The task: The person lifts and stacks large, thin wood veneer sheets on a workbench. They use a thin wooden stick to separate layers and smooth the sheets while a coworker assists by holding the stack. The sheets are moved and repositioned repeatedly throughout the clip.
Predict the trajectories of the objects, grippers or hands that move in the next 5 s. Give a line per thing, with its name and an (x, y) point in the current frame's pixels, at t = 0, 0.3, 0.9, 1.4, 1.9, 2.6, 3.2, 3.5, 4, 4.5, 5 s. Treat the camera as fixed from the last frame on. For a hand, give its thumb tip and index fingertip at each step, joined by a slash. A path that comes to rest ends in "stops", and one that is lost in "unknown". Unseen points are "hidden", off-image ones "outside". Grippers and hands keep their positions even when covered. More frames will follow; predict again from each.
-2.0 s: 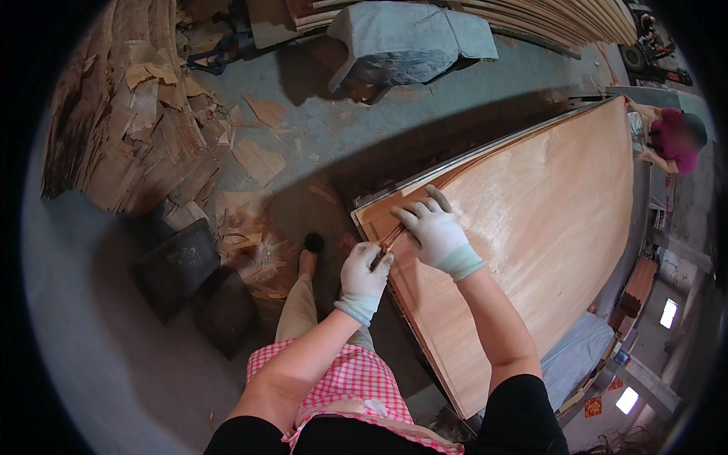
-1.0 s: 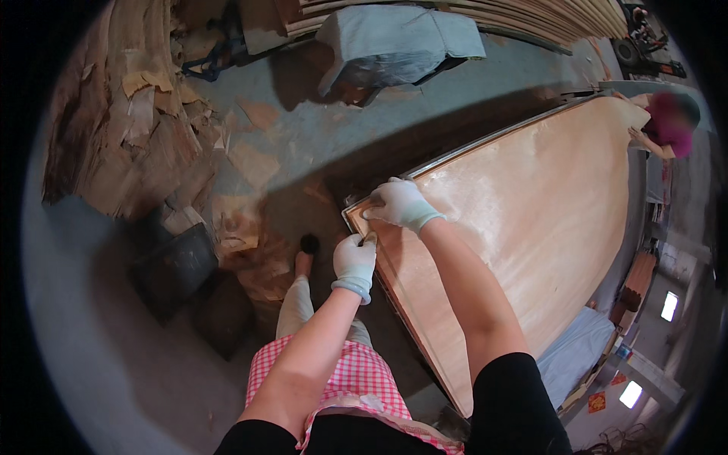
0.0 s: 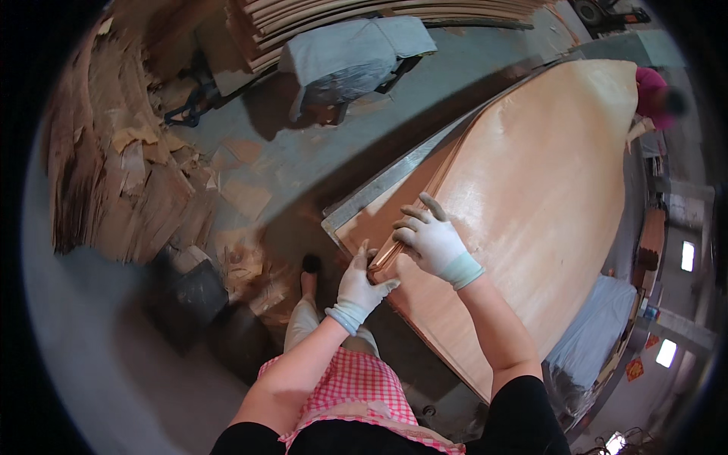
bundle of thin wood veneer sheets: (540, 193) (543, 195) (534, 233) (522, 222) (529, 225) (526, 217) (526, 215) (525, 224) (535, 243) (543, 272) (546, 281)
left hand: (395, 284)/(366, 241) (386, 271)/(374, 262) (372, 254)/(367, 250) (350, 240)/(347, 247) (367, 252)/(353, 266) (363, 260)/(348, 275) (362, 239)/(334, 217) (359, 231)/(371, 228) (351, 241)/(347, 238) (319, 199)/(313, 189) (353, 202)/(343, 192)
right hand: (407, 246)/(398, 238) (424, 265)/(423, 247) (460, 376)/(447, 354) (445, 358)/(442, 352) (474, 369)/(466, 362) (458, 361)/(449, 355) (460, 362)/(453, 356) (460, 361)/(454, 356) (452, 359)/(438, 354) (469, 379)/(460, 379) (468, 377)/(462, 378)

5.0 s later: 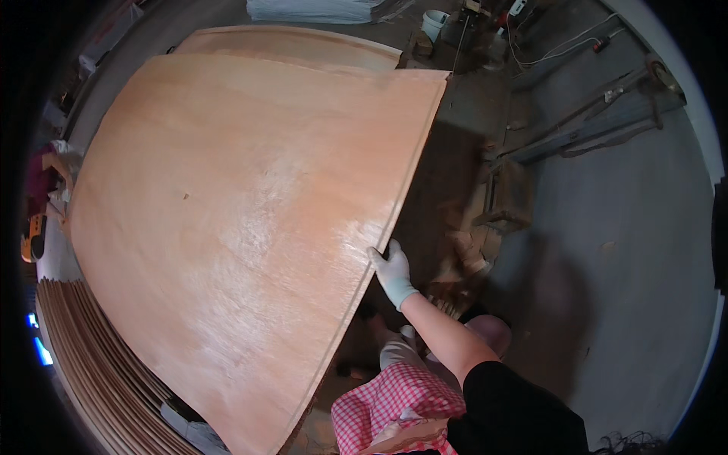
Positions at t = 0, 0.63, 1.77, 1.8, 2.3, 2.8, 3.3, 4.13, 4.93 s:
bundle of thin wood veneer sheets: (210, 216) (207, 210) (204, 207) (207, 205) (203, 207) (174, 208) (149, 228) (142, 226) (130, 242)
left hand: (265, 440)/(266, 438) (236, 438)/(238, 434) (263, 450)/(267, 439) (264, 449)/(268, 439) (261, 443)/(265, 432) (263, 444)/(263, 434) (271, 432)/(272, 423) (252, 442)/(253, 431) (258, 431)/(258, 420)
right hand: (372, 250)/(382, 243) (400, 202)/(399, 207) (419, 121)/(420, 122) (413, 124)/(416, 123) (408, 124)/(415, 120) (417, 109)/(422, 105) (395, 104)/(402, 99) (394, 101)/(399, 99) (358, 152)/(367, 144)

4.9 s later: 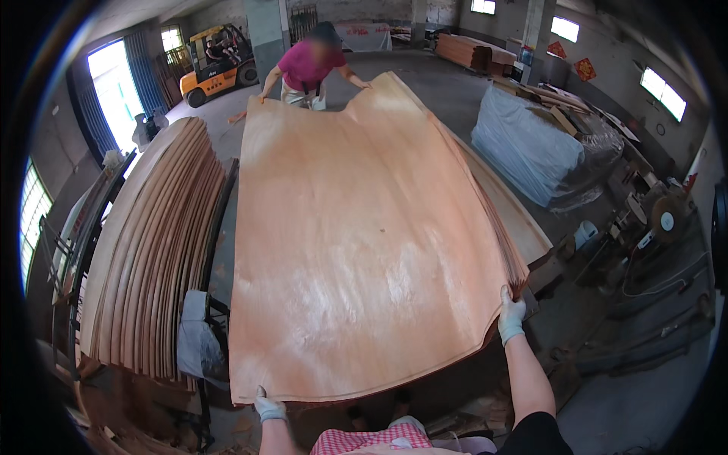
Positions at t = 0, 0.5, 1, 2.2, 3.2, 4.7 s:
bundle of thin wood veneer sheets: (347, 216) (327, 223) (339, 230) (305, 234) (97, 260) hidden
left hand: (255, 386)/(260, 382) (260, 386)/(267, 381) (329, 387)/(323, 381) (328, 372)/(329, 371) (85, 328)/(76, 319) (284, 337)/(282, 342)
right hand: (499, 288)/(503, 288) (396, 385)/(386, 365) (427, 361)/(438, 348) (423, 352)/(435, 341) (106, 347)/(115, 351) (477, 439)/(476, 438)

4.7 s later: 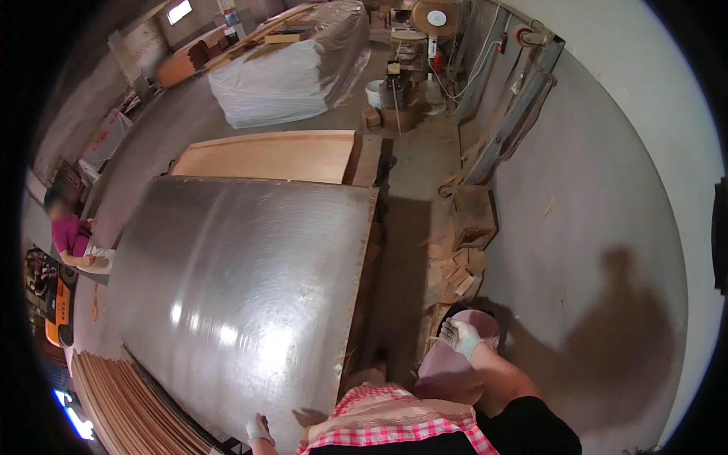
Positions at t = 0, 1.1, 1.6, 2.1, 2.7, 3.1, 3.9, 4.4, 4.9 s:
bundle of wood veneer sheets with a darker stripe: (267, 157) (267, 157) (292, 166) (298, 171) (259, 167) (219, 246) (226, 278) (217, 278) (206, 295)
left hand: (261, 412)/(265, 416) (327, 188)/(324, 191) (335, 198)/(337, 210) (332, 179)/(331, 184) (309, 174)/(304, 181) (294, 313)/(286, 318) (326, 343)/(312, 364) (322, 346)/(306, 362) (300, 419)/(301, 406)
right hand: (453, 318)/(450, 319) (396, 157)/(395, 159) (355, 143)/(360, 137) (347, 141)/(349, 139) (335, 132)/(335, 135) (323, 221)/(325, 224) (339, 268)/(333, 248) (341, 276)/(346, 272) (304, 381)/(302, 376)

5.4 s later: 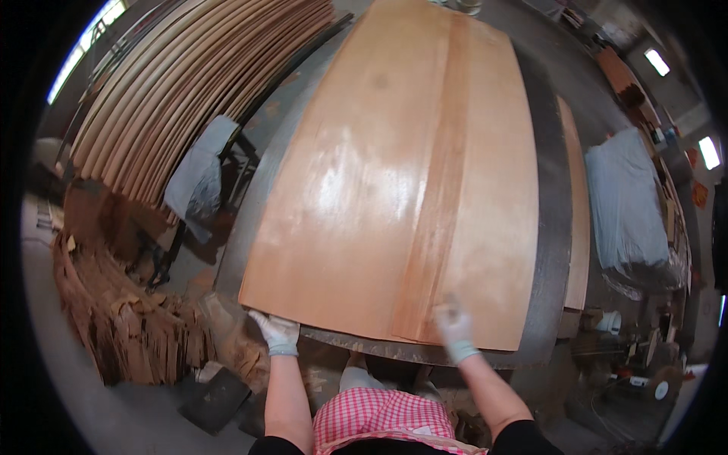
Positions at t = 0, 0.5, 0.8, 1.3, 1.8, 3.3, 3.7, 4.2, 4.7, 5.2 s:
bundle of wood veneer sheets with a darker stripe: (409, 148) (409, 162) (392, 182) (381, 175) (392, 189) (514, 252) (500, 238) (488, 242) (449, 216) (437, 218)
left hand: (255, 306)/(275, 291) (273, 295)/(269, 296) (246, 291)/(244, 301) (328, 312)/(306, 301) (347, 325)/(321, 308) (348, 307)/(337, 292) (362, 313)/(350, 295) (348, 331)/(341, 321) (326, 321)/(316, 316) (274, 311)/(263, 319)
right hand: (436, 311)/(440, 302) (520, 319)/(525, 312) (510, 335)/(516, 327) (468, 334)/(483, 318) (407, 328)/(416, 304) (567, 361)/(568, 349) (544, 350)/(534, 338) (539, 337)/(533, 333) stops

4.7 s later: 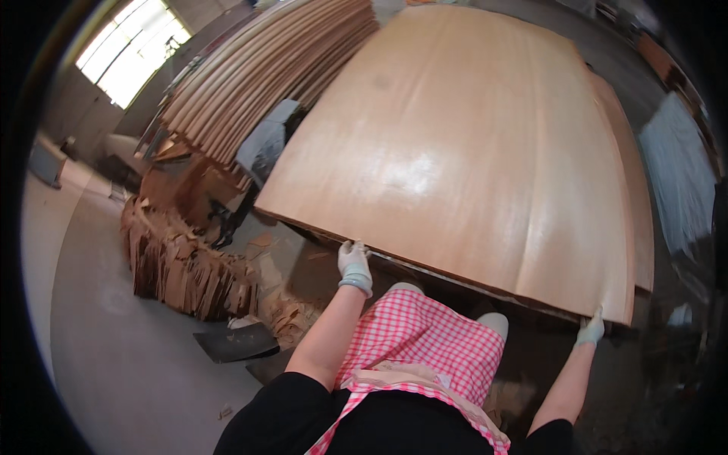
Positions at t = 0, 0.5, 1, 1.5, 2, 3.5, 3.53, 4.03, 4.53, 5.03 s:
bundle of wood veneer sheets with a darker stripe: (466, 131) (464, 133) (469, 137) (482, 156) (491, 160) (488, 147) (489, 142) (483, 138) stops
left hand: (357, 239)/(350, 238) (311, 228)/(302, 242) (266, 208)/(274, 223) (269, 215)/(263, 212) (366, 233)/(357, 209) (429, 272)/(436, 241) (430, 272)/(437, 241) (409, 234)/(394, 210) (358, 220)/(343, 209) (441, 251)/(436, 221)
right hand: (601, 303)/(598, 304) (603, 303)/(599, 306) (616, 327)/(608, 325) (605, 323)/(601, 322) (596, 319)/(593, 320) (600, 300)/(593, 303) (602, 301)/(594, 305) (517, 259)/(536, 239) (533, 264)/(548, 250) (542, 330)/(554, 326)

